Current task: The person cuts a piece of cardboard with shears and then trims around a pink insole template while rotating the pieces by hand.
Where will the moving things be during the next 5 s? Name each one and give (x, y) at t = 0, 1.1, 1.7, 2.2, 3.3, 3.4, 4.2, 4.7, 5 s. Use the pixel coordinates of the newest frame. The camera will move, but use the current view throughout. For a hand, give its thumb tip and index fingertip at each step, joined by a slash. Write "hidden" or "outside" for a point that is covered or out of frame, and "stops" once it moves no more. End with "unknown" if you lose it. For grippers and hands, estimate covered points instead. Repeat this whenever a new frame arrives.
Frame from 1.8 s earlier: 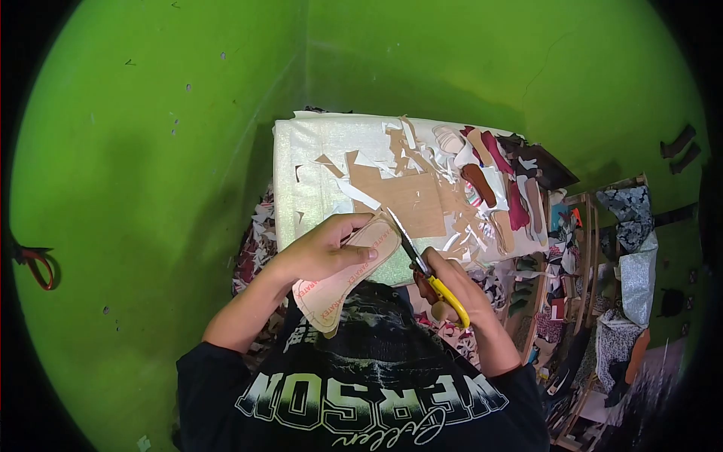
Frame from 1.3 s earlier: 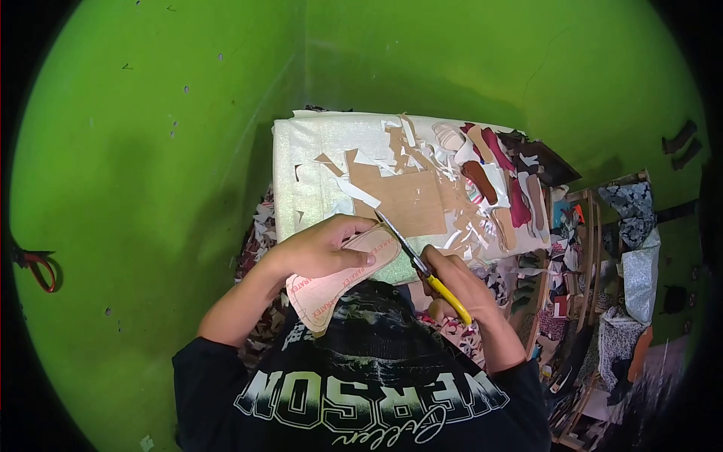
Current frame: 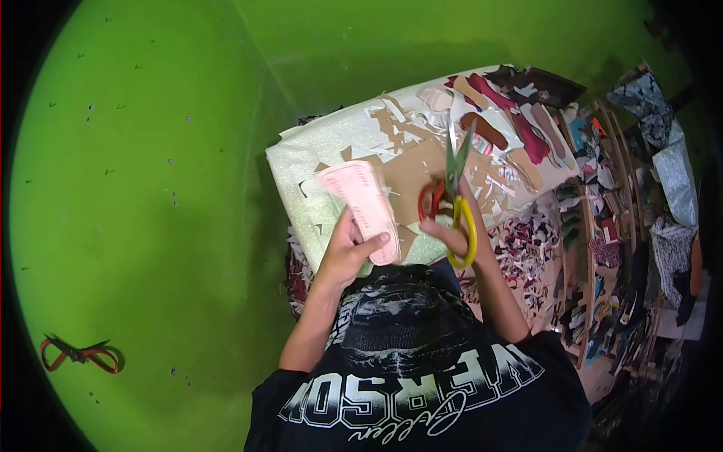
shears with yellow and red handles: (451, 194) (413, 255) (417, 253) (418, 253) (414, 250) (414, 250) (417, 235) (435, 228) (430, 231)
pink insole template: (364, 209) (327, 216) (335, 211) (342, 207) (367, 223) (371, 224) (390, 239) (373, 226) (375, 227)
tan insole-shaped cardboard piece: hidden (328, 207) (330, 204) (340, 201) (371, 218) (375, 220) (392, 237) (374, 220) (375, 223)
left hand: (387, 239)/(374, 198) (360, 215)/(335, 200) (371, 215)/(348, 201) (377, 220)/(360, 200) (390, 248)/(387, 213) (393, 249)/(392, 215) (409, 273)/(413, 234) (391, 229)/(387, 217) (361, 207)/(372, 200)
right hand: (418, 227)/(434, 182) (396, 289)/(414, 245) (404, 294)/(424, 256) (402, 291)/(427, 253) (396, 287)/(413, 242) (396, 289)/(414, 241) (401, 274)/(415, 233) (406, 254)/(418, 225) (402, 257)/(413, 230)

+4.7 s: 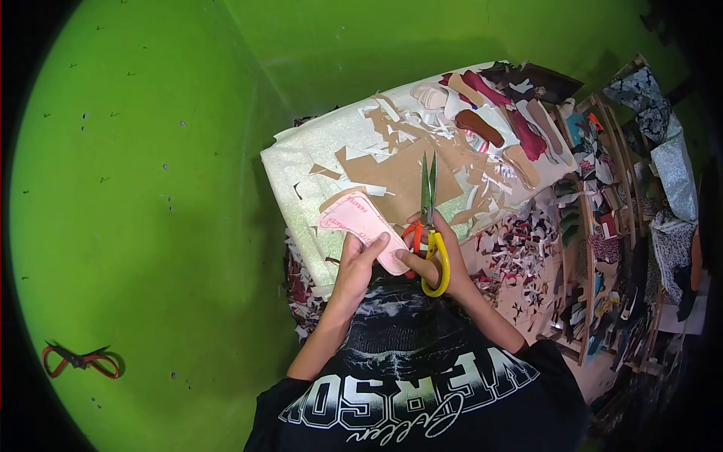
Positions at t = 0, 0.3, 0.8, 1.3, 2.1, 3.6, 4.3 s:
shears with yellow and red handles: (428, 229) (423, 232) (423, 231) (422, 232) (415, 239) (483, 210) (458, 185)
pink insole template: (365, 228) (367, 229) (360, 230) (360, 231) (361, 236) (418, 235) (440, 215)
left hand: (383, 231)/(380, 219) (352, 210)/(363, 202) (334, 211)/(352, 198) (338, 207)/(355, 198) (338, 203)/(348, 197) (438, 198)/(441, 186) (443, 190)/(442, 180)
right hand: (399, 256)/(411, 227) (395, 259)/(406, 231) (392, 254)/(404, 226) (391, 250)/(403, 225) (384, 265)/(395, 235) (481, 225)/(493, 202) (473, 199)/(470, 193)

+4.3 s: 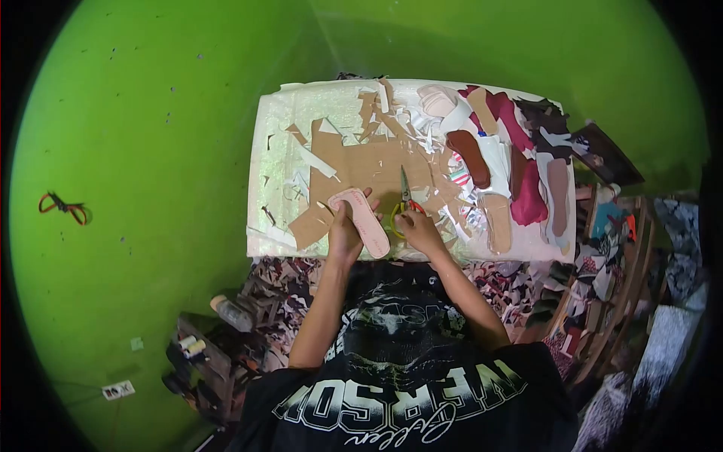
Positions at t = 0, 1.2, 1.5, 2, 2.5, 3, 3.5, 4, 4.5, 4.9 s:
pink insole template: (364, 221) (389, 206) (389, 206) (389, 206) (389, 206) (389, 206) (389, 206) (384, 198) (348, 197) (375, 181)
tan insole-shaped cardboard piece: hidden (406, 243) (452, 252) (495, 222) (499, 217) (501, 223) (494, 222) stops
rectangular wood-grain cardboard piece: (310, 226) (310, 226) (310, 226) (310, 226) (310, 226) (310, 226) (322, 219) (314, 224) (338, 233) (353, 213)
left hand: (340, 200)/(357, 189) (395, 221)/(400, 225) (444, 230)/(438, 233) (485, 204)/(483, 197) (496, 226)/(510, 212) (484, 229)/(495, 213) (317, 222)/(308, 204) (301, 220)/(305, 211) (324, 209)/(323, 199) (329, 190)/(341, 188)
right hand: (395, 224)/(400, 218) (413, 267)/(414, 267) (464, 278)/(465, 274) (514, 245)/(519, 240) (510, 247)/(515, 231) (490, 262)/(494, 250) (383, 234)/(389, 221) (376, 220)/(375, 212) (333, 228)/(340, 211) (356, 212)/(361, 193)

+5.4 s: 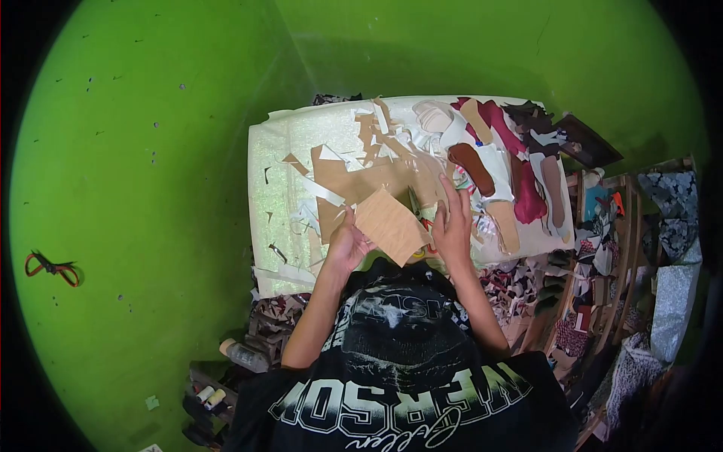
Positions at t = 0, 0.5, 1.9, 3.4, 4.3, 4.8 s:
rectangular wood-grain cardboard piece: (391, 226) (384, 226) (380, 215) (382, 222) stops
left hand: (348, 205)/(374, 206) (351, 203)/(370, 201) (362, 204)/(373, 196) (349, 199)/(375, 195) (357, 200)/(375, 199) (359, 199)/(377, 198)
right hand: (442, 206)/(438, 187) (400, 247)/(394, 226) (397, 234)/(402, 217) (407, 226)/(409, 231) (409, 236)/(413, 236) (412, 235)/(416, 238)

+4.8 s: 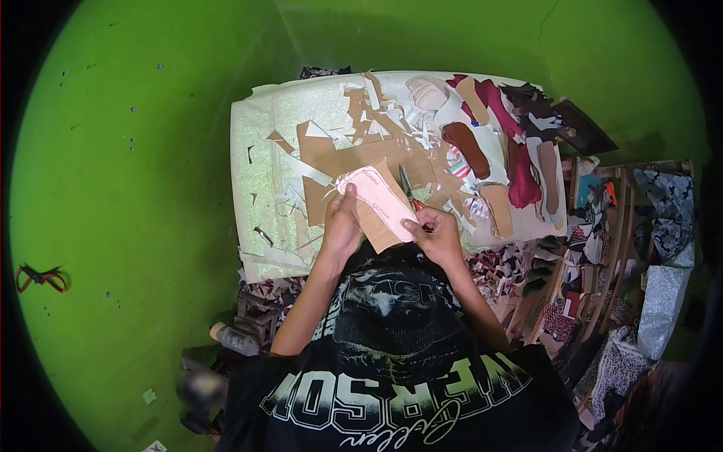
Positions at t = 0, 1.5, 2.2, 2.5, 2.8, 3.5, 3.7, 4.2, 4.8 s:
shears with yellow and red handles: (409, 192) (409, 206) (409, 205) (411, 208) (411, 262) (414, 257) (422, 260) (415, 254) (409, 235)
pink insole template: (381, 203) (340, 161) (317, 153) (291, 151) (310, 144) (315, 145) (339, 149) (350, 156) (373, 171)
rectangular wood-grain cardboard piece: (380, 207) (353, 159) (332, 146) (307, 143) (328, 135) (332, 137) (354, 144) (365, 151) (385, 167)
left hand: (349, 184)/(368, 183) (375, 204)/(358, 179) (361, 207)/(340, 168) (342, 204)/(314, 160) (365, 201)/(341, 162) (373, 204)/(348, 166) (380, 220)/(361, 171) (382, 222)/(369, 175) (396, 219)/(396, 199)
right hand: (405, 222)/(409, 225) (418, 221)/(424, 205) (412, 226)/(420, 204) (406, 223)/(406, 205) (416, 295)/(400, 245) (406, 293)/(416, 267) (417, 302)/(427, 268) (405, 294)/(427, 259) (391, 256)/(416, 231)

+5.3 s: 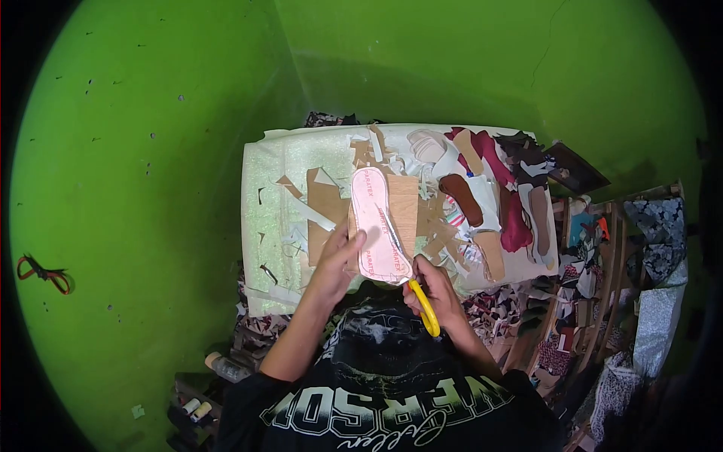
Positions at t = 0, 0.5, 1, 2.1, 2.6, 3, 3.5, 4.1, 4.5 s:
shears with yellow and red handles: (411, 278) (409, 287) (409, 291) (413, 289) (413, 283) (416, 273) (422, 273) (445, 255) (448, 292)
pink insole template: (376, 226) (374, 236) (374, 243) (379, 248) (383, 255) (385, 262) (385, 265) (381, 280) (370, 307)
rectangular wood-grain cardboard piece: (387, 221) (384, 227) (384, 234) (388, 240) (392, 247) (384, 258) (384, 262) (381, 277) (371, 303)
left hand: (367, 234)/(371, 213) (378, 228)/(374, 213) (380, 234)/(376, 219) (386, 240)/(368, 209) (392, 248)/(377, 214) (397, 258)/(383, 218) (398, 261)/(383, 219) (396, 279)/(394, 231) (385, 309)/(403, 261)
right hand: (396, 299)/(415, 283) (392, 301)/(398, 262) (389, 300)/(396, 262) (395, 303)/(403, 269) (399, 292)/(404, 259) (408, 292)/(415, 275) (418, 290)/(418, 277) (452, 277)/(426, 258) (441, 335)/(451, 280)

